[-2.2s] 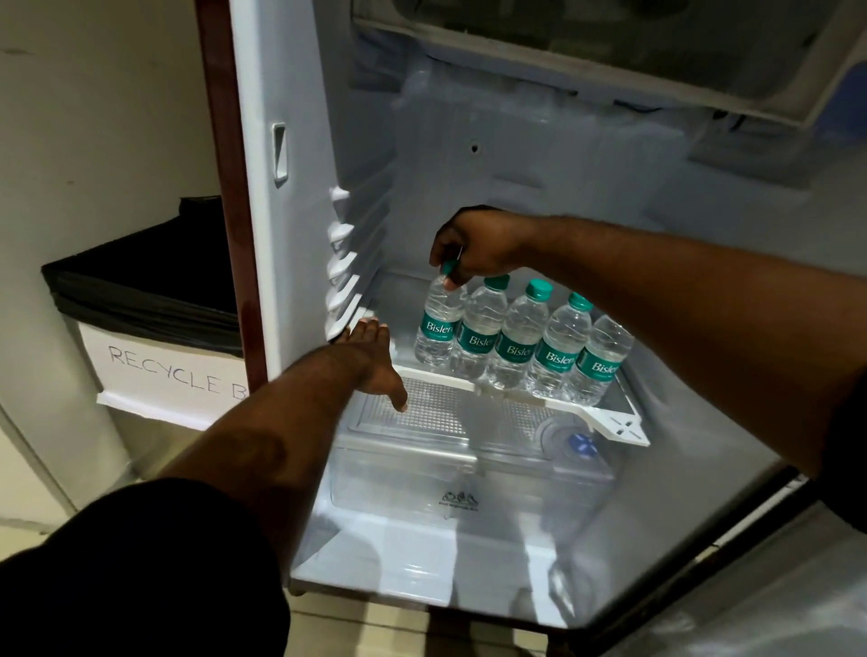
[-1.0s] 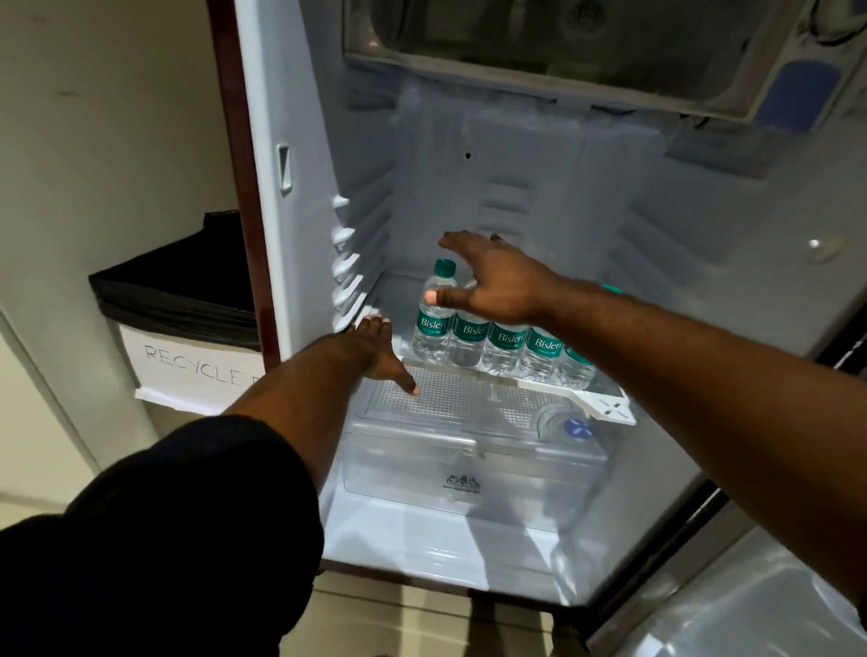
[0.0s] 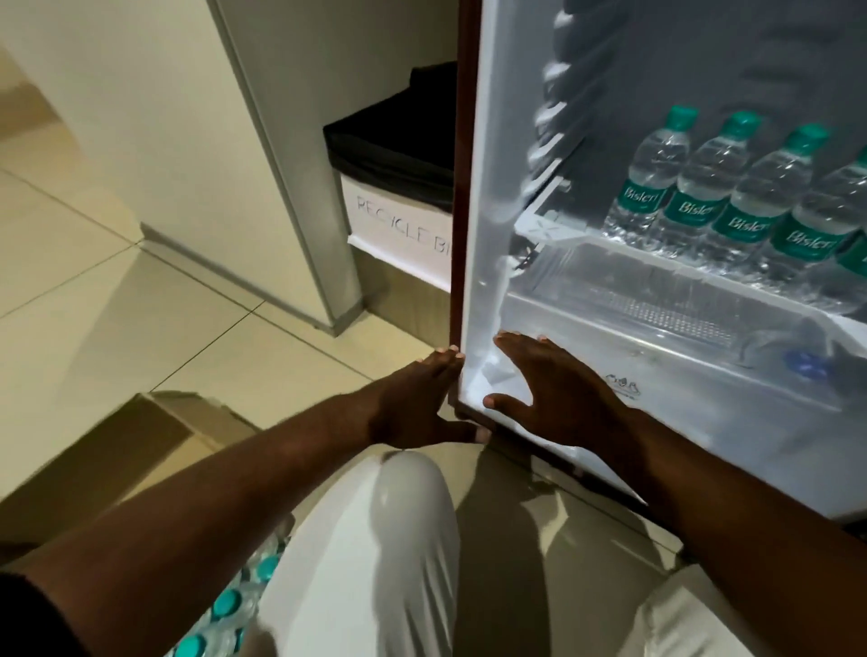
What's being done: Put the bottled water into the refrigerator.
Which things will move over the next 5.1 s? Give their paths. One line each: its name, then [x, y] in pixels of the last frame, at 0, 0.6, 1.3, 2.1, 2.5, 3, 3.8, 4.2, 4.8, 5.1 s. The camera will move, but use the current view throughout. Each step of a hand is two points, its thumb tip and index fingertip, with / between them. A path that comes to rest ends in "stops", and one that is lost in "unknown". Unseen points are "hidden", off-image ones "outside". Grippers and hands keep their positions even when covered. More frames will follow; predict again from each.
small water bottle with teal cap: hidden hidden [303, 606] [303, 606] [303, 606] [303, 606] [371, 508] [449, 392] [634, 168] [711, 61]
left hand: [488, 436]/[476, 351] [423, 422]/[389, 350] [391, 500]/[368, 428] [336, 575]/[314, 490] [290, 618]/[265, 532] [279, 643]/[259, 543] [304, 616]/[281, 502] [379, 509]/[345, 384] [569, 287]/[570, 187] [607, 198]/[596, 94]
right hand: [485, 398]/[498, 339] [539, 355]/[563, 293] [537, 365]/[559, 293] [484, 393]/[494, 333] [355, 527]/[338, 484] [297, 603]/[267, 580] [375, 501]/[366, 476] [465, 368]/[451, 342] [666, 98]/[663, 66] outside

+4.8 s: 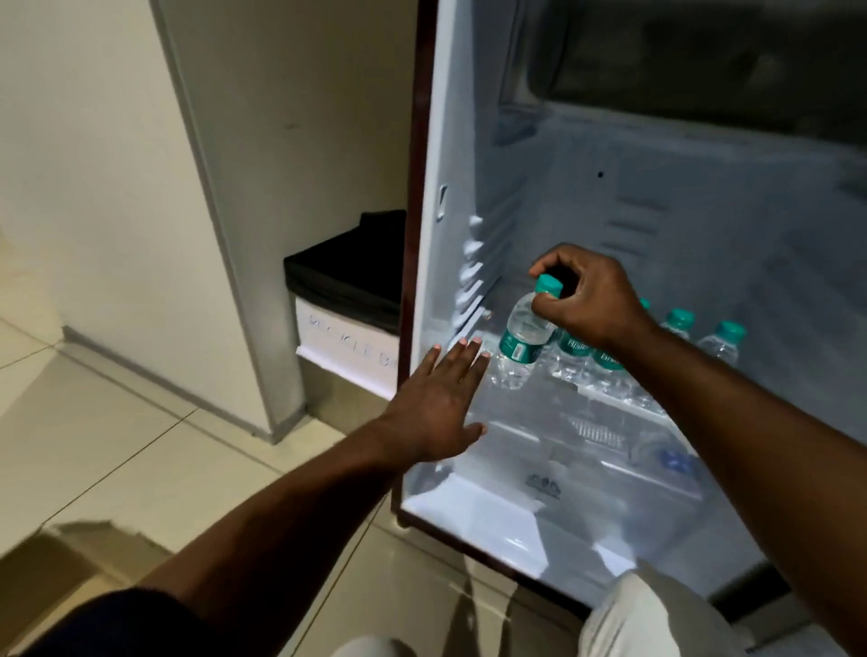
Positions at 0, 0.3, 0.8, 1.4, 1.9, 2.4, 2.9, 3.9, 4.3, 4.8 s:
small water bottle with teal cap: [526, 335] [565, 267] [560, 222] [527, 264] [523, 262] [520, 261] [519, 260] [524, 255] stops
left hand: [490, 415]/[484, 339] [512, 343]/[498, 272] [503, 328]/[505, 256] [490, 323]/[501, 255] [527, 317]/[503, 250] [535, 317]/[503, 251] [534, 323]/[501, 253] [464, 501]/[413, 399] outside/[264, 558] outside
right hand: [538, 298]/[535, 275] [580, 223]/[582, 201] [578, 169]/[585, 155] [524, 232]/[546, 227] [519, 228]/[543, 226] [517, 231]/[539, 226] [516, 233]/[534, 219] [479, 358]/[503, 297] [380, 550]/[400, 467] outside/[232, 652]

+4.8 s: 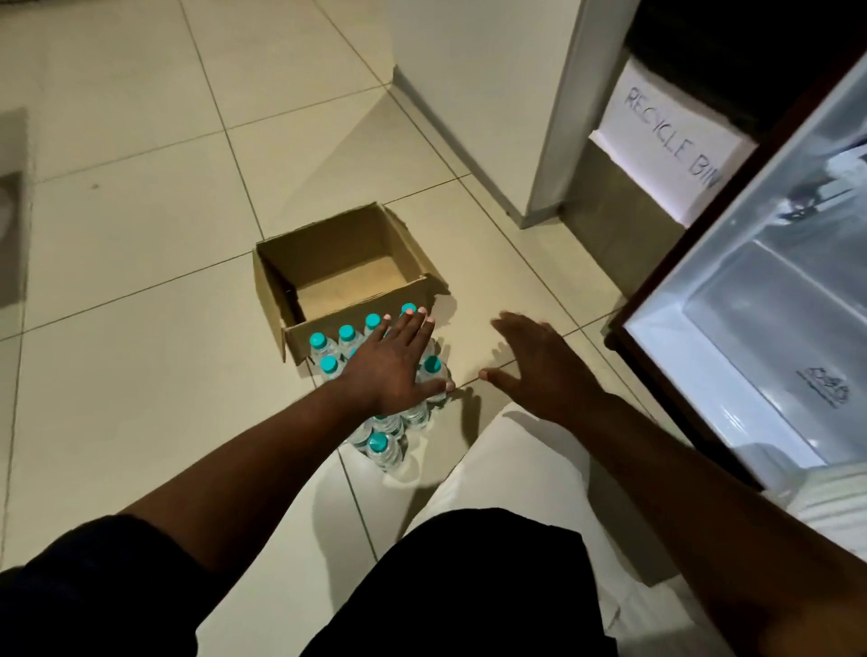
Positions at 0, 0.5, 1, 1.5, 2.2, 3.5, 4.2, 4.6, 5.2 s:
small water bottle with teal cap: [432, 375] [432, 375] [432, 382] [492, 329] [783, 197] outside outside outside outside
left hand: [450, 380]/[429, 316] [438, 393]/[414, 344] [440, 387]/[415, 342] [494, 346]/[478, 297] [805, 233]/[793, 194] outside outside outside outside
right hand: [480, 369]/[492, 317] [441, 387]/[431, 349] [437, 383]/[429, 355] [511, 326]/[498, 301] [834, 136]/[839, 79] outside outside outside outside

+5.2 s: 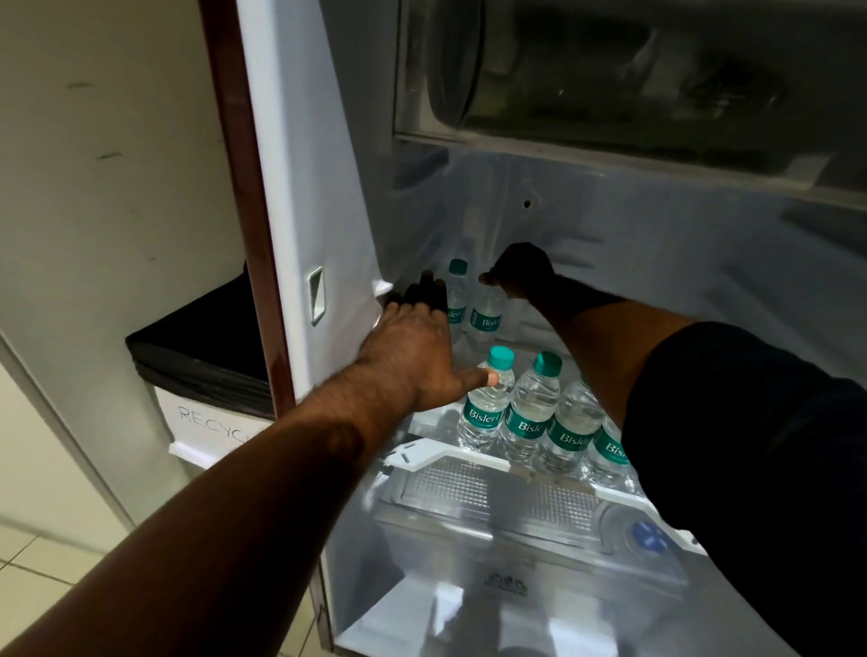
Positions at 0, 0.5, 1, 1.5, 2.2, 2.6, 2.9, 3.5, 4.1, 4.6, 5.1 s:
small water bottle with teal cap: outside outside outside outside outside outside outside outside outside [501, 544] [587, 397]
left hand: [496, 373]/[440, 307] [499, 373]/[442, 304] [508, 386]/[440, 297] [454, 633]/[362, 455] outside outside outside outside outside [481, 498]/[539, 459] [523, 397]/[484, 281]
right hand: [478, 278]/[502, 273] [477, 275]/[504, 263] [476, 289]/[504, 238] [427, 443]/[456, 335] outside outside outside outside outside [499, 552]/[494, 441] [570, 378]/[589, 341]

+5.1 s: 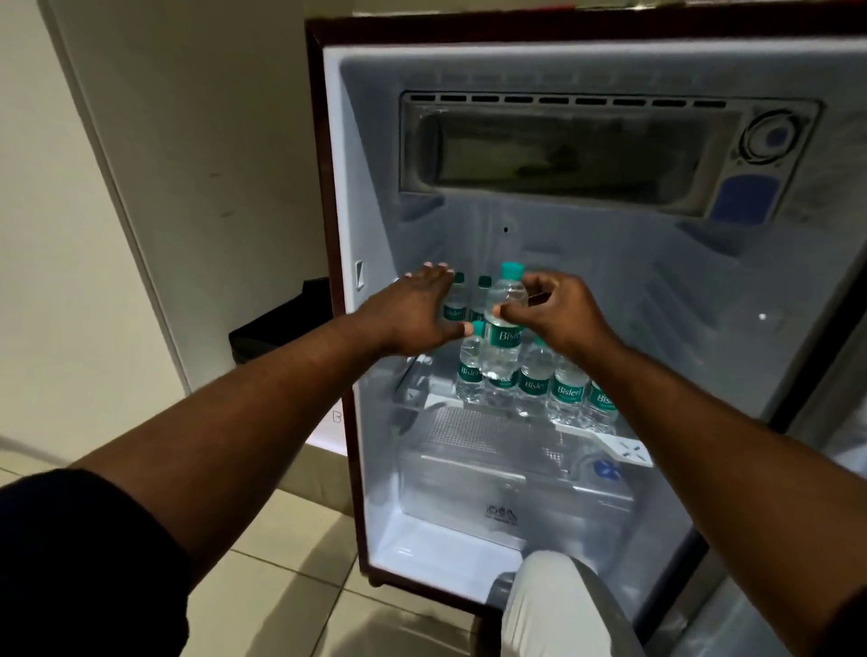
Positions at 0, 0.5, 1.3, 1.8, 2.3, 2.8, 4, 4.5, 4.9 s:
small water bottle with teal cap: [504, 322] [531, 256] [509, 309] [503, 312] [503, 311] stops
left hand: [470, 325]/[451, 268] [463, 317]/[433, 274] [466, 314]/[441, 255] [466, 316]/[438, 261] [471, 319]/[442, 282] [474, 320]/[438, 286] outside/[234, 589] outside outside
right hand: [496, 314]/[508, 296] [522, 243]/[541, 237] [501, 303]/[520, 293] [496, 308]/[515, 294] [494, 304]/[518, 291] [488, 280]/[515, 252] outside/[291, 575] outside outside

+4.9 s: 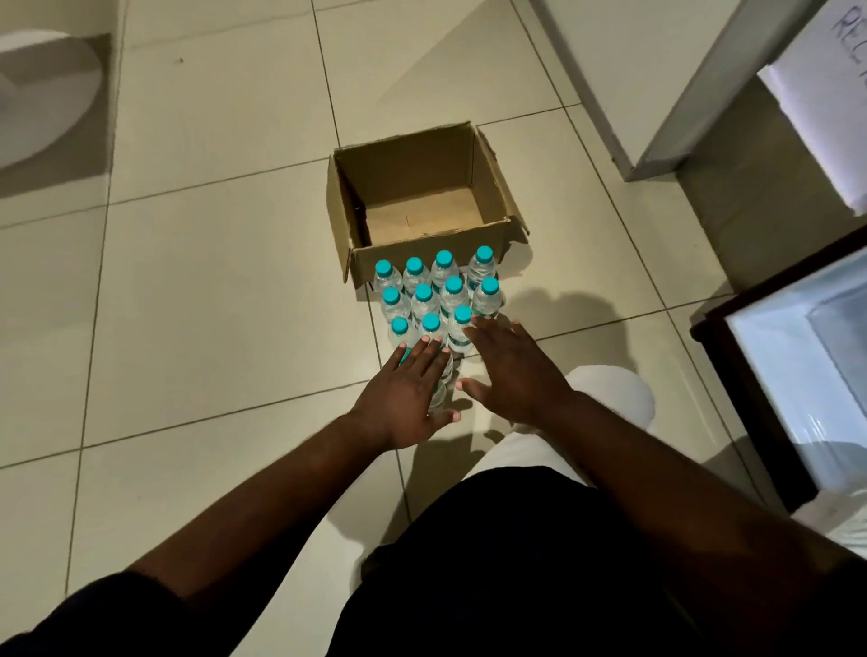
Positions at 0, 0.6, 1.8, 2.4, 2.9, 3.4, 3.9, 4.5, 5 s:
small water bottle with teal cap: [438, 397] [436, 392] [769, 241] outside hidden hidden hidden outside outside
left hand: [460, 410]/[448, 347] [423, 399]/[440, 377] [777, 203]/[819, 182] unknown
right hand: [456, 380]/[465, 324] [456, 375]/[463, 325] [773, 265]/[804, 197] outside unknown

